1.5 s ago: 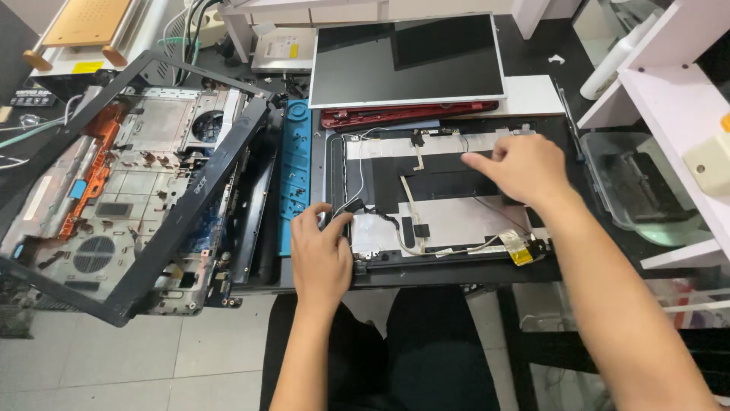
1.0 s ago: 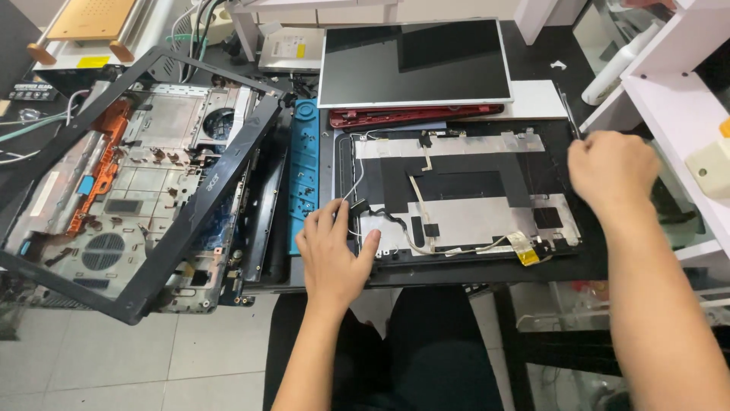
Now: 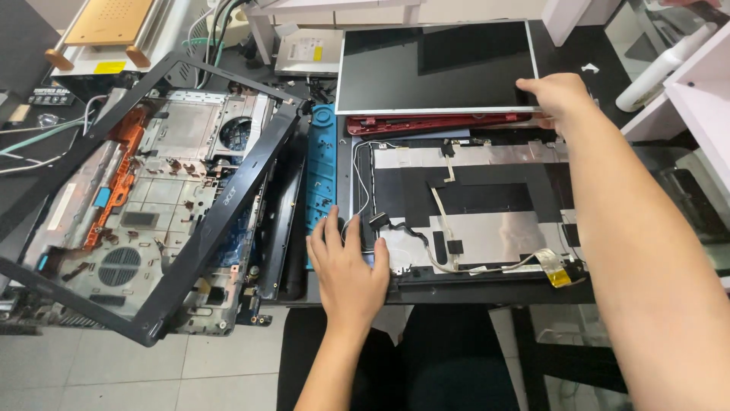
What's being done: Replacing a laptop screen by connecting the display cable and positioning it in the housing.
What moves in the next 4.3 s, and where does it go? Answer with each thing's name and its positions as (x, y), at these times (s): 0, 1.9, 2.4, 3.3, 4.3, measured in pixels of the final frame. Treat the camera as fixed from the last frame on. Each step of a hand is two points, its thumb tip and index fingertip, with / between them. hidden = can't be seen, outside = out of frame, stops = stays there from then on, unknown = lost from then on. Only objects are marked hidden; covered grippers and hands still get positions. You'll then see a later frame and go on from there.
laptop LCD screen panel: (437, 67) hidden outside outside (567, 399)
left hand: (380, 241)/(355, 217) (445, 297)/(394, 226) (410, 380)/(392, 344) (406, 353)/(387, 347) (436, 355)/(428, 352)

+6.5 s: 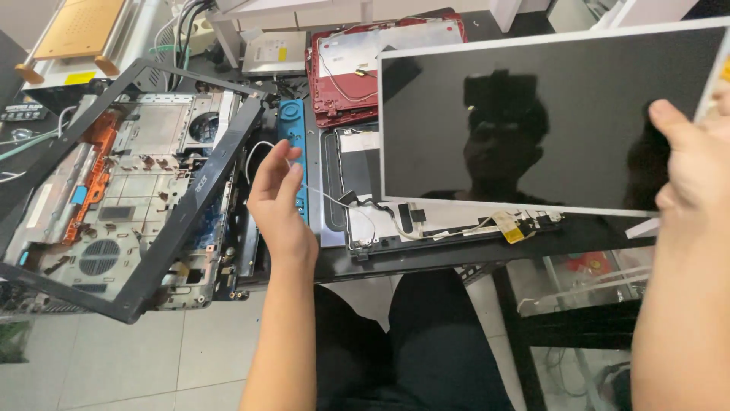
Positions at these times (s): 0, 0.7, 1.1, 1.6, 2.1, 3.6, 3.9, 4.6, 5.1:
laptop LCD screen panel: (542, 123) (431, 140) (428, 139) (429, 137) (424, 146) (418, 147) (425, 143) (475, 92) (464, 90)
thin white antenna wire: (314, 190) (267, 238) (284, 265) (280, 252) (291, 224) (314, 159) (303, 204) (306, 162) (306, 162)
left hand: (302, 168)/(291, 145) (303, 253)/(283, 216) (324, 260)/(312, 241) (321, 244)/(321, 227) (336, 242)/(325, 215) (373, 195)/(366, 192) (352, 251)/(346, 243) (341, 239)/(331, 224) (360, 186)/(354, 183)
right hand: (656, 102)/(701, 75) (519, 113)/(516, 95) (507, 111)/(502, 93) (512, 112)/(512, 91) (507, 120)/(505, 107) (491, 131)/(508, 112) (503, 133)/(521, 104) (560, 106)/(569, 84) (562, 104)/(571, 80)

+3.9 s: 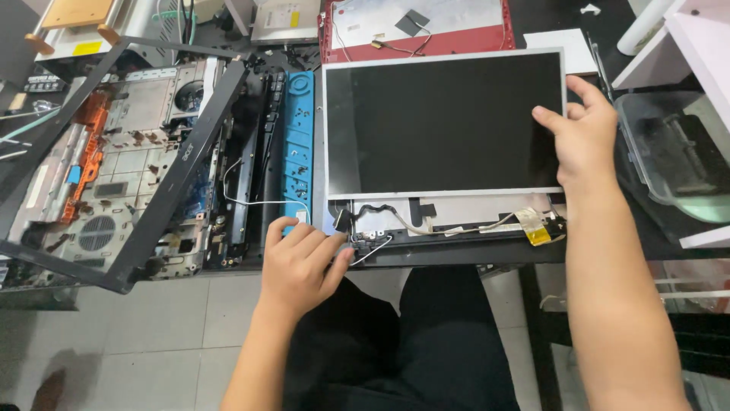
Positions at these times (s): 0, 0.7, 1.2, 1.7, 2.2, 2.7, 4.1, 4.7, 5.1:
laptop LCD screen panel: (445, 124) (504, 65) (491, 63) (503, 58) (505, 60) stops
display cable with black connector: (391, 210) (391, 210) (394, 191) (392, 191) (390, 194) (386, 201) (383, 212) stops
thin white antenna wire: (279, 202) (276, 176) stops
left hand: (350, 246)/(343, 237) (340, 232)/(330, 215) (359, 176)/(353, 173) (359, 178)/(356, 173) (352, 180)/(349, 178) (343, 190)/(341, 187) (333, 217)/(337, 199) (333, 210)/(339, 188) (335, 218)/(343, 182)
right hand: (536, 114)/(561, 79) (609, 83)/(623, 55) (612, 80)/(627, 50) (622, 79)/(636, 48) (624, 80)/(638, 50) (626, 80)/(640, 50) (619, 81)/(634, 54) stops

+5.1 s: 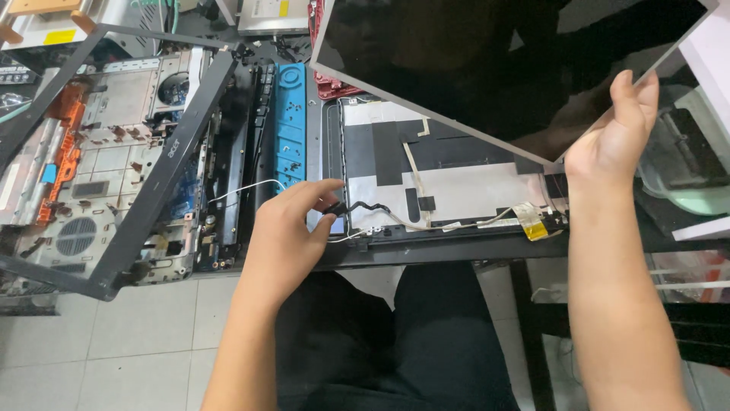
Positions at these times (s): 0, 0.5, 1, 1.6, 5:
left hand: (330, 219)/(339, 181) (336, 206)/(346, 177) stops
right hand: (622, 76)/(636, 50) (620, 77)/(633, 51) (619, 76)/(633, 50) (621, 74)/(637, 47) (388, 209)/(387, 200)

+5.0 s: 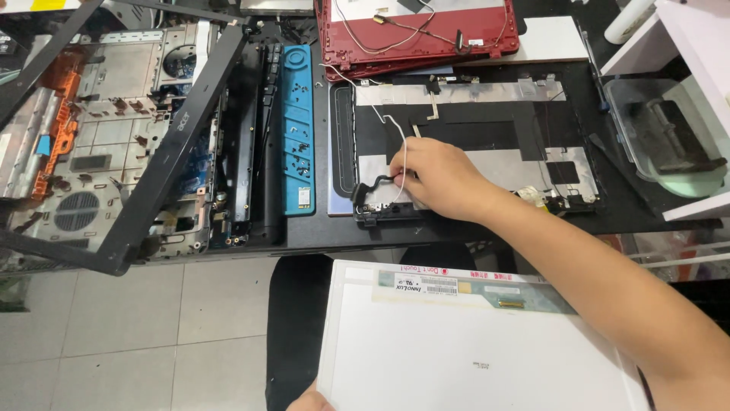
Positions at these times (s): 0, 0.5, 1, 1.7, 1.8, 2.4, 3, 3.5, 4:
laptop LCD screen panel: hidden (479, 339) (466, 324) (446, 301) (446, 301) stops
display cable with black connector: (388, 179) (443, 189) (441, 178) (449, 183) (448, 183) (448, 181) (446, 185) (445, 181) (440, 179)
right hand: (397, 183)/(395, 175) (453, 180)/(445, 168) (481, 180)/(460, 171) (477, 213)/(458, 207) (476, 214)/(461, 207) (474, 220)/(461, 209) (466, 209)/(464, 206) (465, 209)/(460, 203) (457, 205)/(452, 199)

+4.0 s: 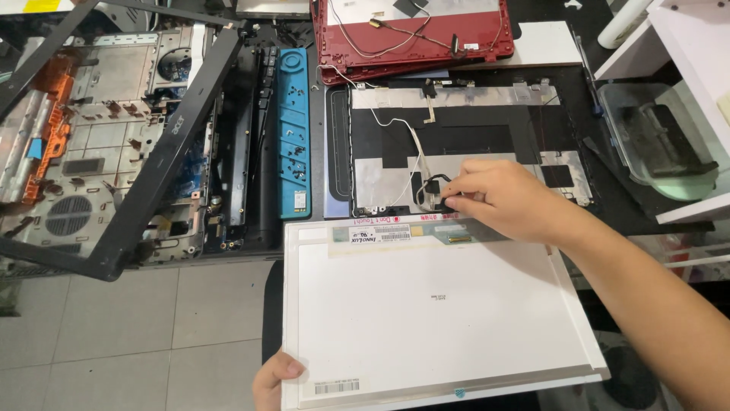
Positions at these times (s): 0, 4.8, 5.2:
laptop LCD screen panel: (438, 305) hidden (567, 38)
display cable with black connector: (433, 179) (395, 173) (404, 150)
left hand: (295, 363)/(319, 317) (370, 160)/(387, 144) (438, 127)/(392, 61)

